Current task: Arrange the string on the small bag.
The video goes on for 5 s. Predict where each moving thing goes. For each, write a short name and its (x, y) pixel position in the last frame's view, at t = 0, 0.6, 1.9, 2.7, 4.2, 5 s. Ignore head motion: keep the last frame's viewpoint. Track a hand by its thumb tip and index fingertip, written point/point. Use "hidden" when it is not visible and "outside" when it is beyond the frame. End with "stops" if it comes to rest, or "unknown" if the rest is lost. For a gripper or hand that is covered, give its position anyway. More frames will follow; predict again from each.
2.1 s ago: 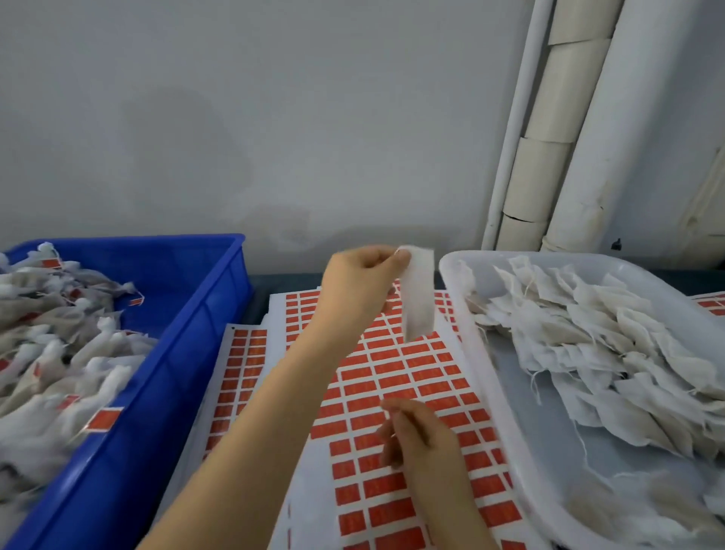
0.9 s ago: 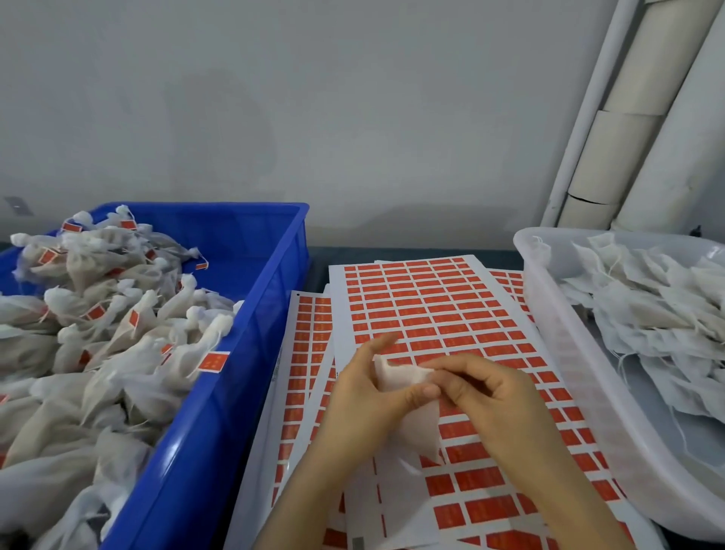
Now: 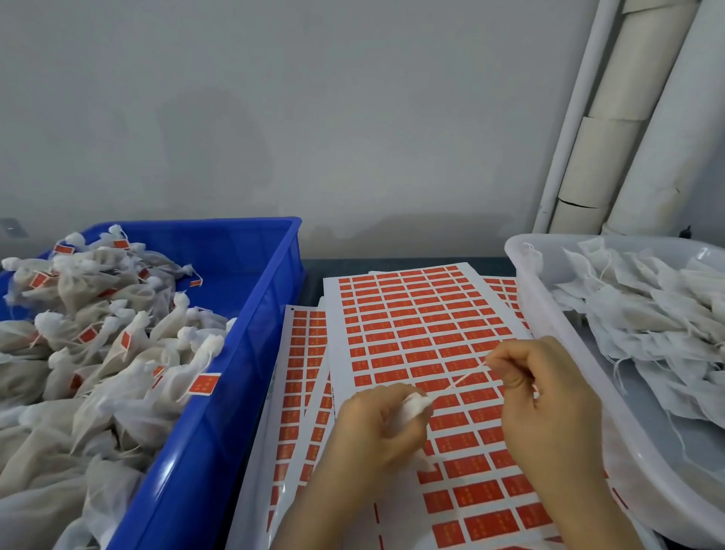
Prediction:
small white drawstring bag: (412, 429) (428, 429) (384, 395) (369, 391) (382, 404) (393, 406)
left hand: (436, 404)/(434, 411) (441, 405)/(448, 421) (374, 373)/(406, 384) (378, 371)/(407, 391) (391, 412)/(390, 433) (379, 379)/(369, 381)
right hand: (489, 362)/(490, 357) (500, 351)/(502, 348) (421, 379)/(417, 392) (420, 415)/(399, 424) (393, 429)/(403, 438) (387, 438)/(398, 428)

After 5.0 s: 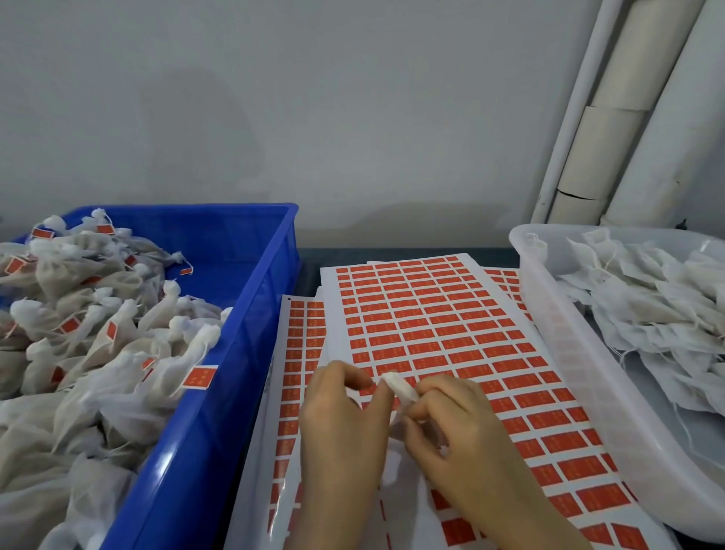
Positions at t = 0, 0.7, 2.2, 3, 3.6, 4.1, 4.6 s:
small white drawstring bag: (400, 399) (394, 394) (412, 459) (427, 431) (431, 469) (440, 472) (443, 495)
left hand: (385, 371)/(374, 374) (394, 367)/(394, 364) (417, 372)/(424, 368) (456, 399)/(445, 382) (453, 389)/(475, 446) (434, 418)/(477, 409) (443, 423)/(481, 412)
right hand: (394, 433)/(405, 422) (389, 404)/(395, 393) (410, 391)/(408, 392) (457, 372)/(435, 378) (464, 353)/(454, 370) (464, 348)/(444, 357) (461, 354)/(439, 358)

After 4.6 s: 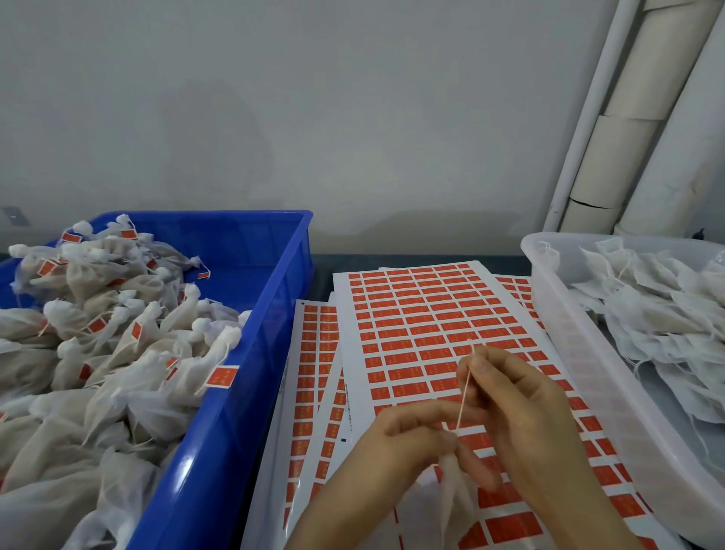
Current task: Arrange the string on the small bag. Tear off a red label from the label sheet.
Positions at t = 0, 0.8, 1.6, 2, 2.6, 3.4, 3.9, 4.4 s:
small white drawstring bag: (455, 497) (419, 469) (330, 484) (363, 474) (373, 473) (369, 477) (345, 484) (327, 489)
red label: hidden hidden hidden hidden hidden (429, 395) (426, 385) (450, 374)
left hand: (455, 427)/(493, 417) (426, 389)/(445, 403) (347, 375)/(349, 385) (393, 383)/(386, 382) (402, 380)/(403, 381) (411, 392)/(401, 384) (384, 385)/(375, 387) (365, 384)/(355, 386)
right hand: (473, 359)/(451, 363) (446, 376)/(431, 371) (371, 442)/(442, 358) (399, 395)/(411, 355) (395, 404)/(411, 394) (422, 382)/(422, 403) (440, 374)/(436, 385) (465, 362)/(459, 376)

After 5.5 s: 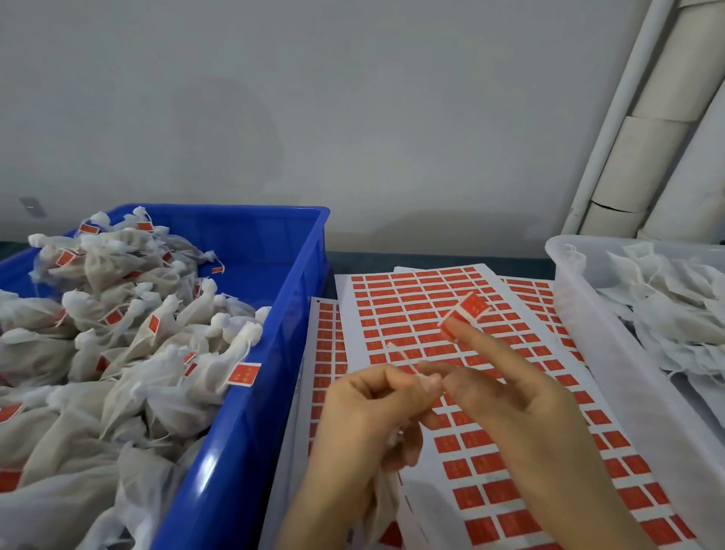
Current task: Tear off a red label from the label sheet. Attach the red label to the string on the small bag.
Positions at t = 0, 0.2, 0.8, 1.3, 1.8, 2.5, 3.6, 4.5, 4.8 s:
small white drawstring bag: (382, 499) (368, 516) (471, 462) (459, 489) (464, 489) (470, 483) (473, 481) (460, 496) (461, 494)
red label: (464, 314) (459, 302) (524, 270) (529, 328) (484, 365) (480, 367) (487, 363) (468, 367) (462, 365)
left hand: (446, 387)/(441, 407) (450, 398)/(449, 407) (482, 368)/(505, 381) (471, 353)/(485, 363) (472, 367)/(491, 366) (482, 374)/(498, 368) (495, 377)/(503, 362) (476, 366)/(478, 379) (473, 364)/(450, 354)
right hand: (446, 374)/(448, 317) (428, 396)/(445, 308) (486, 321)/(505, 264) (546, 324)/(548, 299) (506, 372)/(485, 325) (495, 368)/(478, 359) (488, 356)/(491, 359) (487, 368)/(481, 358) (485, 370)/(481, 368)

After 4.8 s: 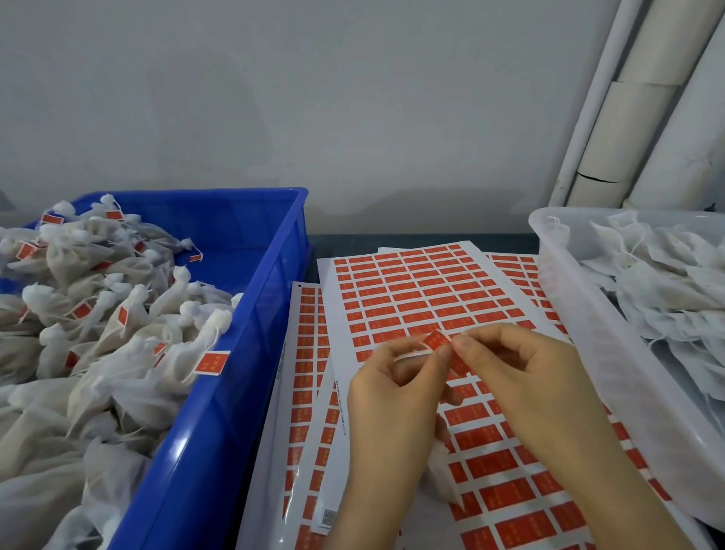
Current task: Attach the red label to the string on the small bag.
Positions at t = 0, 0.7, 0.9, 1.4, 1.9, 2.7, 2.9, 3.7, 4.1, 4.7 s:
small white drawstring bag: (439, 472) (432, 463) (430, 460) (424, 453) (425, 454) (425, 454) (426, 455) (426, 458) stops
red label: (439, 342) (440, 337) (437, 342) (425, 338) (432, 338) (429, 336) (431, 335) (432, 337) (425, 341) (432, 342)
left hand: (451, 342)/(428, 332) (446, 354)/(449, 326) (428, 340)/(438, 338) (414, 334)/(432, 327) (418, 340)/(433, 330) (416, 337)/(426, 321) (417, 338)/(431, 323) (417, 340)/(426, 324) (414, 330)/(426, 334) (432, 336)/(437, 328)
right hand: (462, 347)/(458, 345) (453, 341)/(448, 330) (451, 334)/(456, 298) (449, 343)/(444, 339) (451, 341)/(445, 337) (450, 345)/(450, 334) (449, 347)/(453, 332) (449, 344)/(454, 332) (442, 339)/(441, 324) (446, 347)/(437, 339)

